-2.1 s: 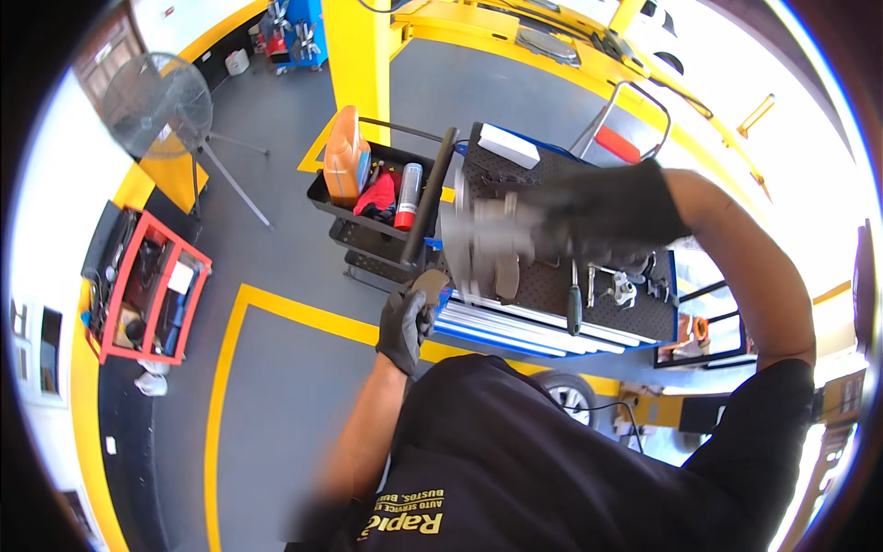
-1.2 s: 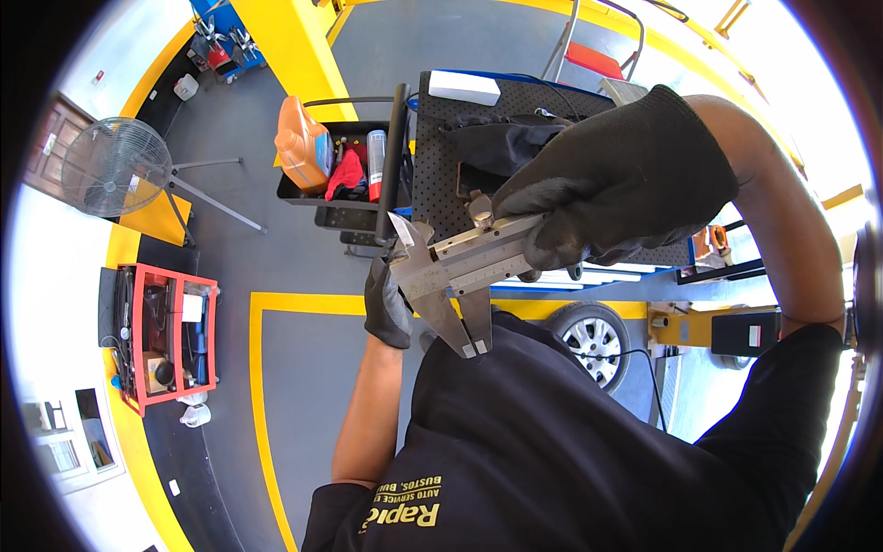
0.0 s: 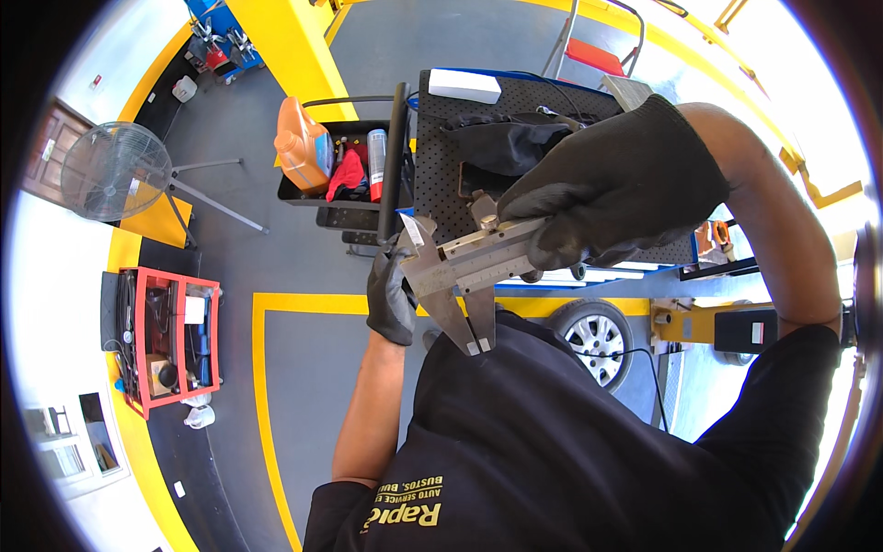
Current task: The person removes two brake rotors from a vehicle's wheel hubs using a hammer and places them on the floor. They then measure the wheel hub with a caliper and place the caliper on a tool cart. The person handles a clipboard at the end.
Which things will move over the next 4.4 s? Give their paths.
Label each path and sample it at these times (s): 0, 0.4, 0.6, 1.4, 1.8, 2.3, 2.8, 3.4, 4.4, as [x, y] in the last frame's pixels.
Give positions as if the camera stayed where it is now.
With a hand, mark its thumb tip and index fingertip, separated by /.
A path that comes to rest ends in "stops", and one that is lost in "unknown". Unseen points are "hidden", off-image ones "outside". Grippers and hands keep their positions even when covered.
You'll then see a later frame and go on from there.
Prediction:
long steel vernier caliper: [524, 241] [529, 202] [526, 216] [506, 130] [484, 138] [491, 141] [401, 170] stops
dark brake pad: hidden [429, 218] [434, 210] [362, 266] stops
left hand: [400, 256]/[403, 235] [434, 239]/[418, 215] [441, 239]/[418, 213] [416, 335]/[408, 321] [354, 429]/[351, 420] [351, 370]/[352, 361] [366, 354]/[371, 353] [440, 405]/[449, 396] [513, 310]/[522, 292]
right hand: [540, 249]/[549, 246] [532, 207]/[540, 213] [530, 227]/[527, 230] [507, 142]/[502, 128] [484, 148]/[476, 137] [481, 152]/[470, 132] [231, 333]/[226, 296] outside [566, 381]/[557, 378]

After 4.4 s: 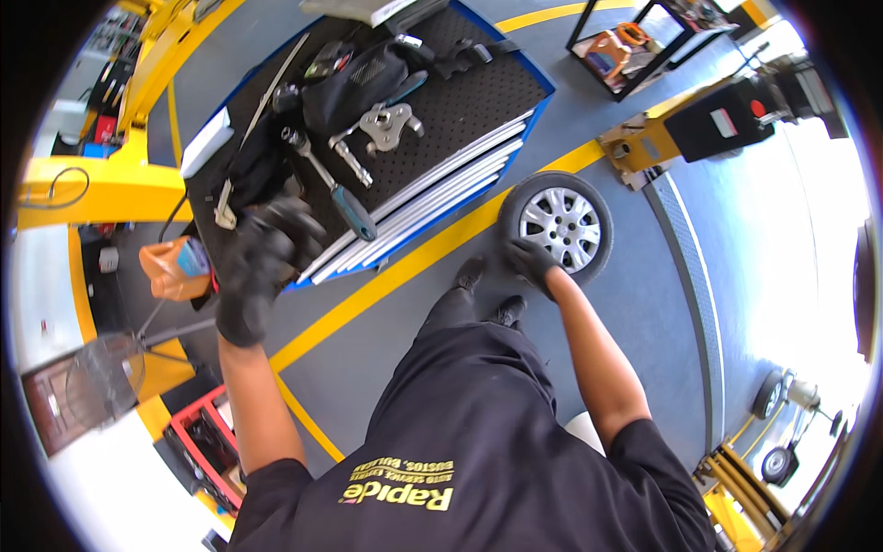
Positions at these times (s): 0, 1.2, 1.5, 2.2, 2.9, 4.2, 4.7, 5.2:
long steel vernier caliper: [251, 131] [251, 131] [251, 131] [251, 131] [251, 131] [257, 105] [231, 145] outside
wooden-handled ball-peen hammer: hidden hidden hidden [401, 241] [418, 256] [636, 192] [678, 83] [625, 47]
tool drawer of sockets and bits: [421, 211] [437, 225] [454, 248] hidden hidden hidden hidden hidden
tool drawer of pliers and screwdrivers: [418, 203] hidden hidden [441, 236] [456, 265] hidden hidden hidden
left hand: [288, 246]/[307, 222] [397, 309]/[402, 306] [355, 259]/[358, 252] [390, 291]/[394, 289] [436, 344]/[447, 345] [239, 122]/[237, 126] [231, 171]/[221, 177] outside
right hand: [504, 250]/[497, 252] [451, 226]/[444, 226] [471, 255]/[466, 257] [503, 263]/[500, 260] [427, 289]/[440, 275] [636, 212]/[636, 213] [664, 56]/[666, 67] [616, 30]/[622, 35]

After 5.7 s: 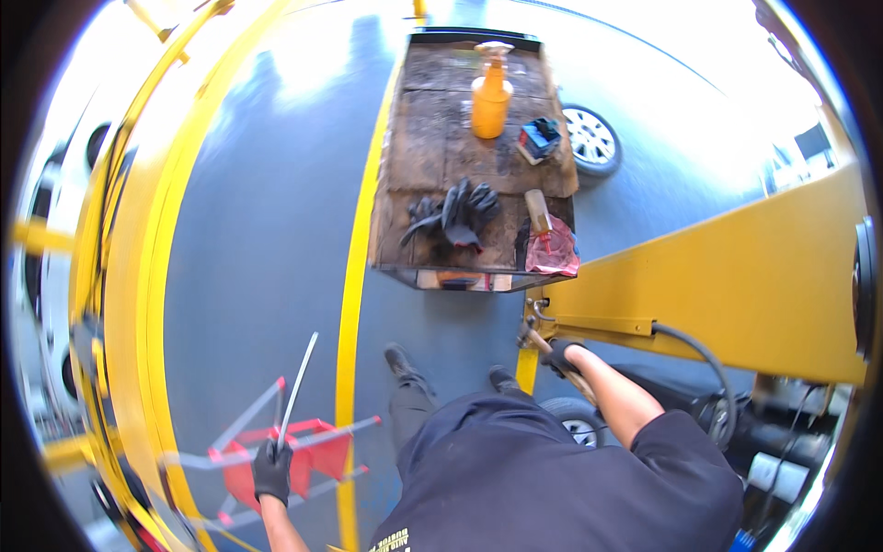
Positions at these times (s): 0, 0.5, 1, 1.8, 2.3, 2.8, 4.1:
long steel vernier caliper: [290, 407] [303, 138] [434, 55] [471, 84] [476, 56] stops
wooden-handled ball-peen hammer: [563, 362] [472, 422] [359, 409] [302, 193] [409, 46] [559, 26] [734, 9]
left hand: [284, 450]/[282, 452] [267, 160]/[269, 152] [422, 54]/[431, 55] [474, 85]/[483, 92] outside outside unknown
right hand: [539, 364]/[547, 362] [461, 409]/[460, 413] [354, 384]/[349, 392] [295, 162]/[285, 174] [409, 14]/[403, 25] [564, 15]/[559, 19] [738, 11]/[741, 18]

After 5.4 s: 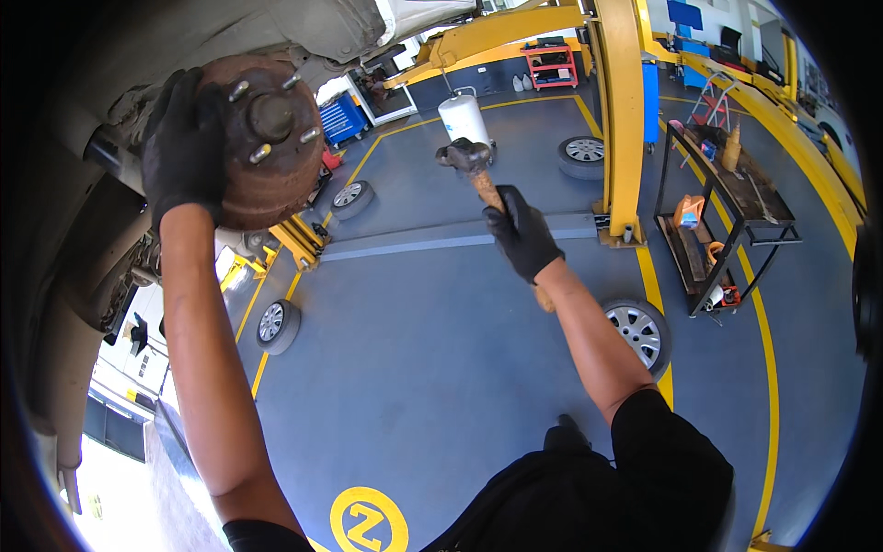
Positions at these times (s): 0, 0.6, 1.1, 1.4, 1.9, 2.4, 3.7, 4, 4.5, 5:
wooden-handled ball-peen hammer: [499, 214] [500, 3] [475, 17] hidden hidden hidden hidden hidden hidden hidden
rusty brake drum: [259, 138] [231, 164] [208, 188] [196, 203] [249, 138] [249, 138] [238, 152] [240, 151] [353, 103] outside
left hand: [209, 92]/[196, 75] [113, 233]/[105, 217] [94, 282]/[83, 267] [110, 194]/[95, 180] [162, 137]/[152, 118] [184, 124]/[171, 103] [209, 157]/[179, 217] [206, 143]/[179, 203] [239, 236]/[184, 259] outside
right hand: [489, 212]/[492, 202] [483, 13]/[474, 13] [468, 20]/[463, 17] [461, 15]/[459, 13] [319, 93]/[294, 80] [302, 92]/[285, 78] [261, 63]/[270, 101] [263, 61]/[264, 97] [406, 9]/[401, 25] outside

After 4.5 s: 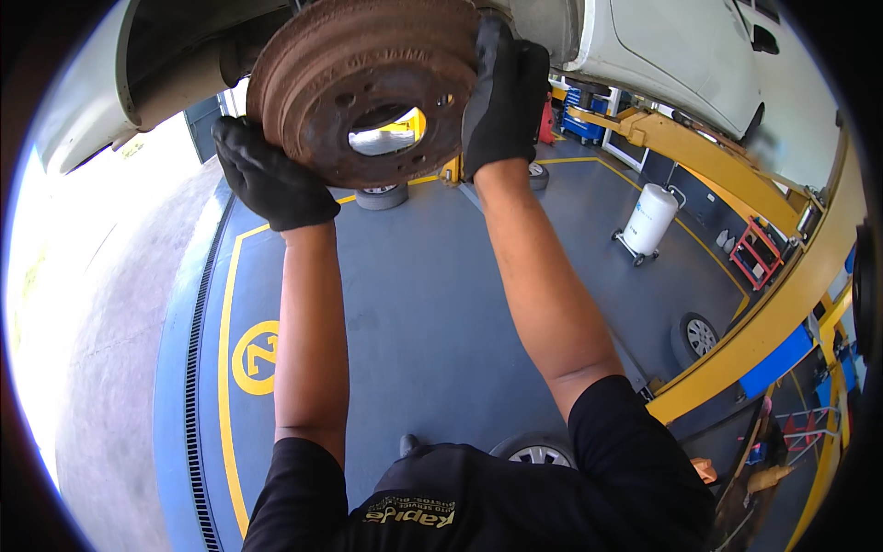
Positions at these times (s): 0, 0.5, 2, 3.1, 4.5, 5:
rusty brake drum: [373, 94] [194, 431] [198, 546] [221, 533] hidden hidden
left hand: [251, 130]/[237, 116] [176, 410]/[175, 393] [208, 542]/[214, 539] [229, 548]/[233, 540] [258, 434]/[264, 435] [343, 125]/[353, 119]
right hand: [477, 34]/[495, 49] [188, 471]/[183, 437] [184, 540]/[171, 536] [211, 525]/[207, 520] [410, 486]/[408, 491] [551, 261]/[543, 258]

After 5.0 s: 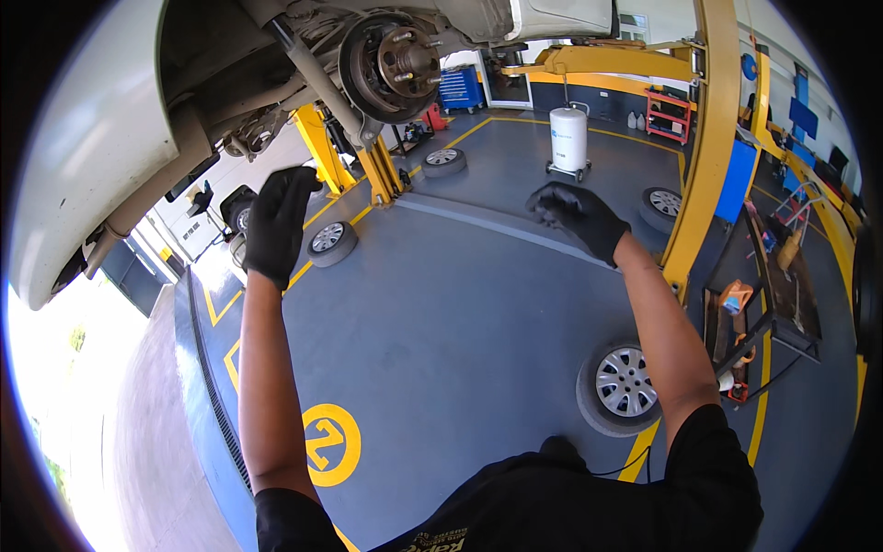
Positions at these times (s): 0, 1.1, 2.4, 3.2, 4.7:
left hand: [308, 188]/[311, 180] [339, 60]/[334, 51] [324, 60]/[322, 54] [344, 48]/[345, 41] [289, 67]/[291, 55]
right hand: [542, 205]/[533, 208] [373, 39]/[360, 36] [372, 33]/[362, 35] [377, 34]/[366, 30] [380, 34]/[369, 31]

